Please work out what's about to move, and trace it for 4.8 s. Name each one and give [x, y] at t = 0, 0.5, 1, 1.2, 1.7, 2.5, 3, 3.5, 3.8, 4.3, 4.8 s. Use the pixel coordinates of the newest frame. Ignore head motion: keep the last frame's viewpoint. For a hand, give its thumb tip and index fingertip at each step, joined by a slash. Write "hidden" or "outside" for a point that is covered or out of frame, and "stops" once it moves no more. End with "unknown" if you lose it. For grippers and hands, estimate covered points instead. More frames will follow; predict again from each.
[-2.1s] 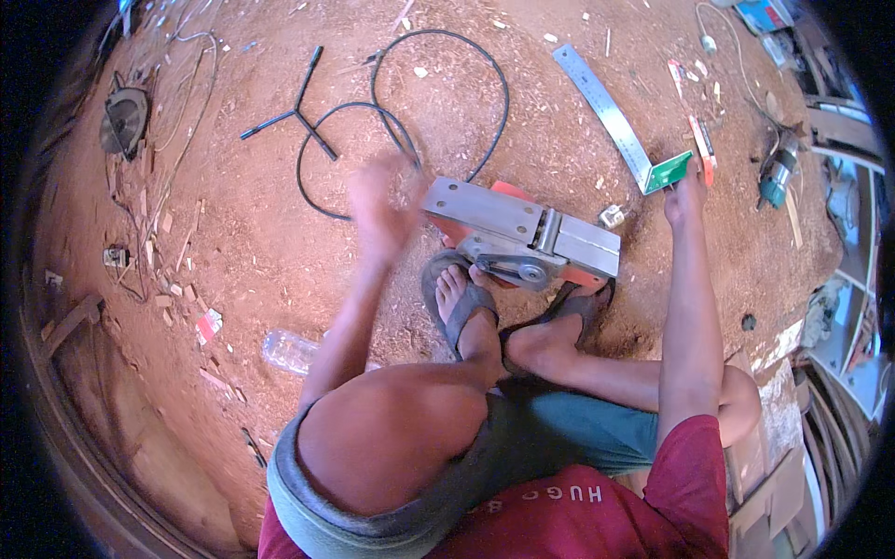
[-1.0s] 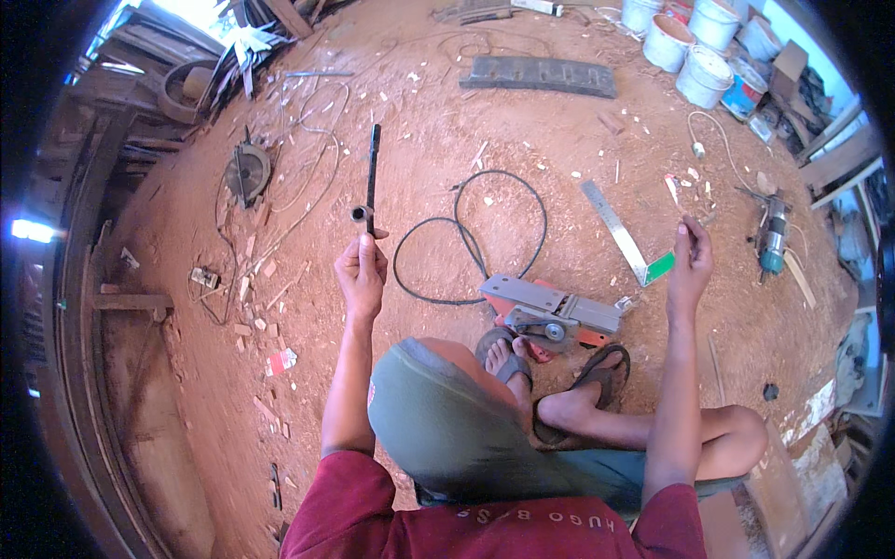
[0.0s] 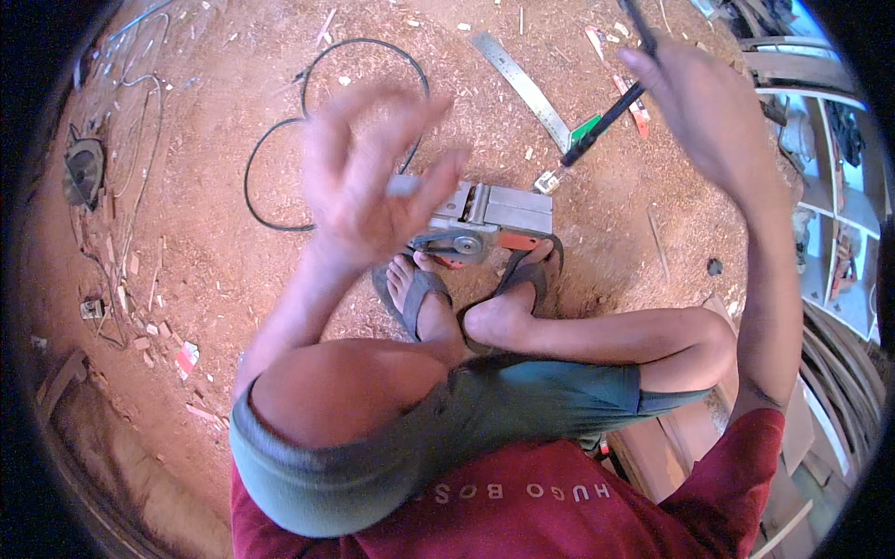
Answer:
black Y-shaped socket wrench: [652, 73] [454, 80] [449, 107] [451, 113] [450, 113] [453, 113] [449, 111] [448, 107] [454, 104] [476, 106] [475, 106]
orange and silver electric planer: [468, 219] [453, 211] stops
left hand: [448, 156]/[444, 108] [471, 270]/[472, 241] [458, 280]/[477, 243] stops
right hand: [638, 68]/[669, 74] [481, 104]/[512, 89] [477, 114]/[491, 110] [480, 118]/[495, 117] [480, 124]/[498, 121] [477, 128]/[492, 125] [481, 128]/[490, 124] [480, 127]/[493, 123] [476, 112]/[487, 110] [497, 117]/[499, 109] [493, 119]/[497, 110]

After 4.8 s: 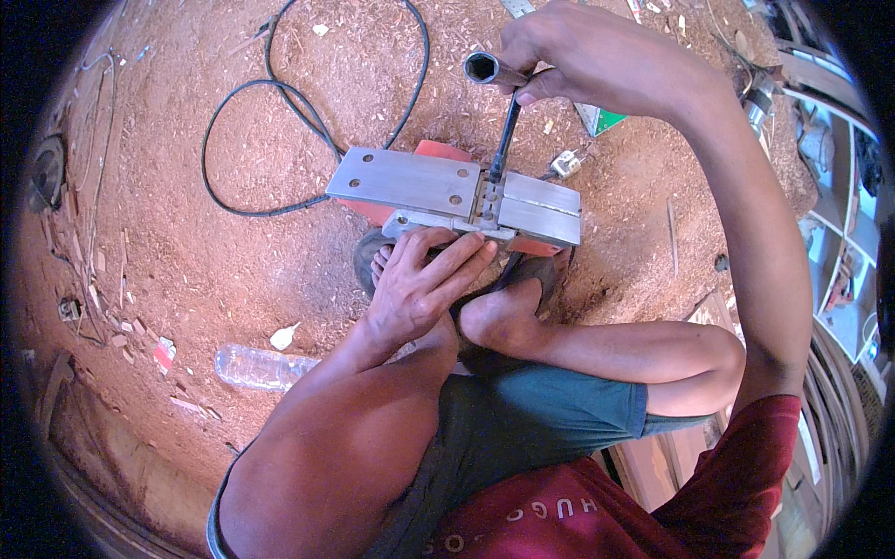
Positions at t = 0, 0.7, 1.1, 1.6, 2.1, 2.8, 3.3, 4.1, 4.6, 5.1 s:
black Y-shaped socket wrench: [519, 82] [515, 72] [511, 70] [517, 72] [512, 103] [509, 100] [505, 95] [523, 75] stops
left hand: [458, 286]/[487, 246] [459, 284]/[487, 245] [460, 287]/[487, 245] [468, 278]/[457, 218] [462, 262]/[442, 152] [466, 257]/[459, 152] [466, 253]/[460, 154] [465, 253]/[457, 156] stops
right hand: [526, 94]/[531, 81] [522, 90]/[533, 76] [515, 86]/[533, 69] [517, 89]/[525, 71] [515, 121]/[501, 96] [513, 123]/[508, 99] [499, 111]/[495, 79] [517, 89]/[512, 67] [523, 86]/[512, 71] [518, 86]/[516, 60]

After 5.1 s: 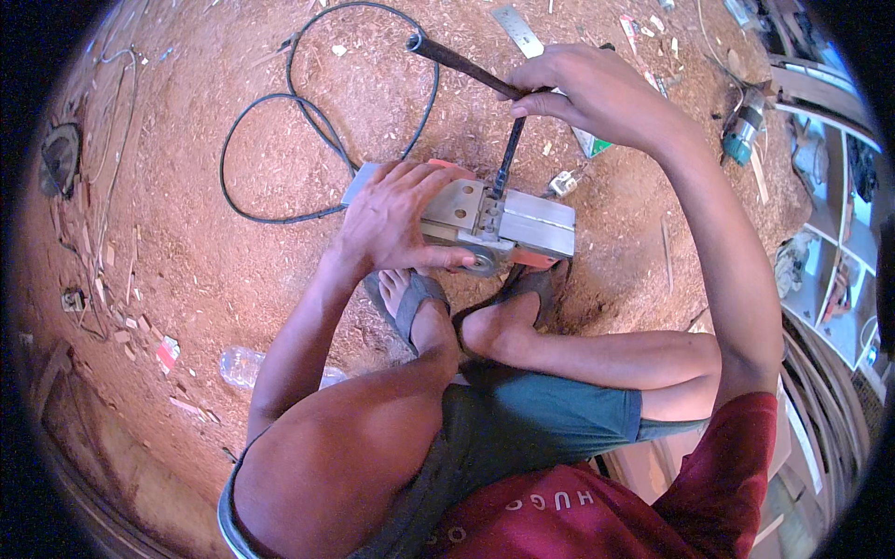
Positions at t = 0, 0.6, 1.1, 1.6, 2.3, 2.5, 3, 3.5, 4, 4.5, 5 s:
black Y-shaped socket wrench: [526, 96] [519, 93] [526, 95] [518, 122] [511, 121] [512, 122] [507, 114] [517, 118] [529, 103] [517, 107] [520, 102]
right hand: [520, 111]/[518, 86] [495, 97]/[506, 69] [507, 103]/[513, 82] [508, 142]/[503, 117] [493, 136]/[494, 107] [485, 130]/[485, 103] [481, 120]/[480, 89] [492, 123]/[487, 89] [505, 109]/[502, 85] [493, 104]/[503, 97] [492, 96]/[503, 78]

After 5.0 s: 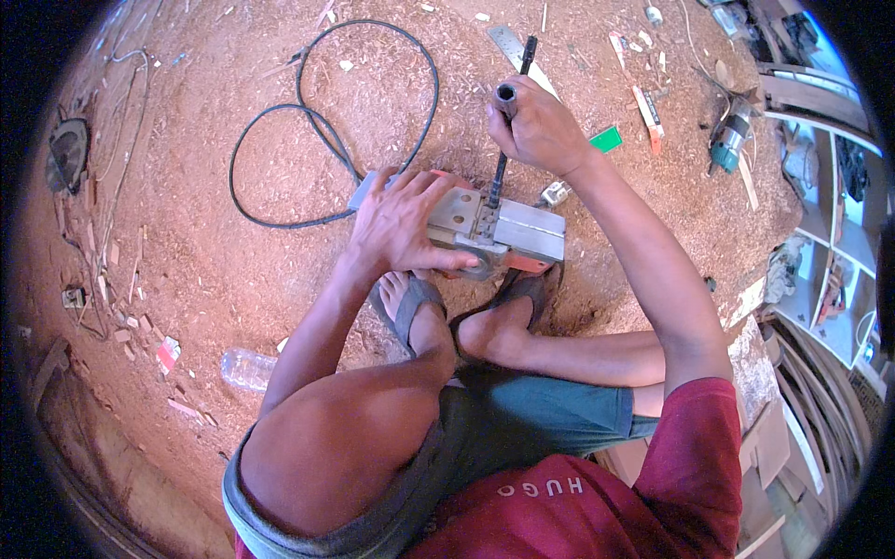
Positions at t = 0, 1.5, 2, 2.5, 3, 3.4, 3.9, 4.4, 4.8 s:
black Y-shaped socket wrench: [512, 116] [519, 130] [527, 128] [526, 133] [512, 120] [528, 137] [547, 145] [517, 136] [514, 130]
left hand: [475, 268]/[464, 187] [472, 267]/[459, 183] [471, 265]/[460, 187] [507, 201]/[493, 177] [503, 196]/[488, 181] [517, 214]/[506, 193] [488, 227]/[462, 188] [465, 278]/[450, 193] [466, 278]/[450, 192]
right hand: [487, 110]/[496, 94] [489, 138]/[497, 121] [519, 128]/[530, 77] [515, 137]/[527, 96] [525, 146]/[502, 101] [495, 139]/[534, 139] [512, 143]/[544, 140] [486, 134]/[506, 129] [484, 121]/[510, 125]

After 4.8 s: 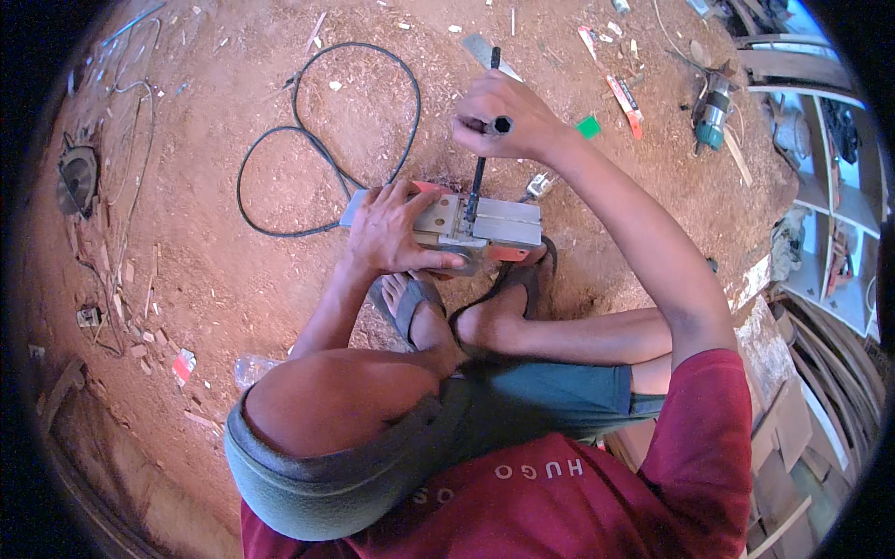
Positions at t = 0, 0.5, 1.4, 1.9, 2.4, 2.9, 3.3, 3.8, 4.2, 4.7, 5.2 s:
black Y-shaped socket wrench: [487, 127] [493, 117] [465, 127] [478, 124] [483, 122] [483, 120] [482, 136] [474, 144] [485, 134] [485, 132] [493, 114]
right hand: [458, 123]/[483, 123] [458, 103]/[486, 108] [436, 137]/[454, 123] [460, 132]/[462, 117] [467, 128]/[472, 113] [467, 120]/[471, 111] [462, 144]/[453, 116] [457, 154]/[444, 128] [465, 140]/[468, 120] [469, 132]/[474, 122] [471, 118]/[465, 97]

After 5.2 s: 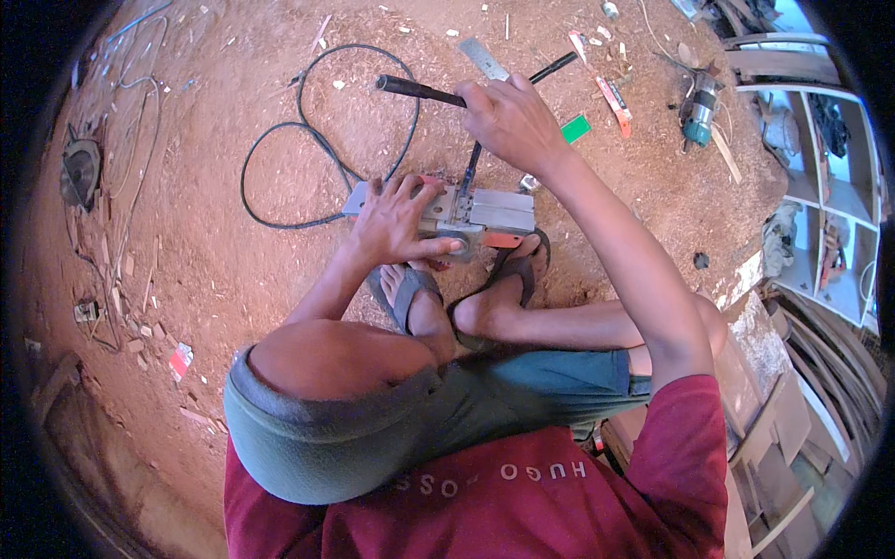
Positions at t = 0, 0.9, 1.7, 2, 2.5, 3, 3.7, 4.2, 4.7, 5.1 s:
black Y-shaped socket wrench: [488, 109] [479, 112] [479, 108] [478, 108] [479, 109] [477, 136] [480, 139] [480, 128] stops
right hand: [468, 113]/[462, 93] [463, 119]/[465, 102] [468, 109]/[470, 100] [465, 106]/[464, 96] [463, 114]/[460, 96] [460, 141]/[449, 128] [458, 159]/[450, 137] [465, 132]/[464, 111] [459, 123]/[459, 104] [465, 128]/[459, 105]

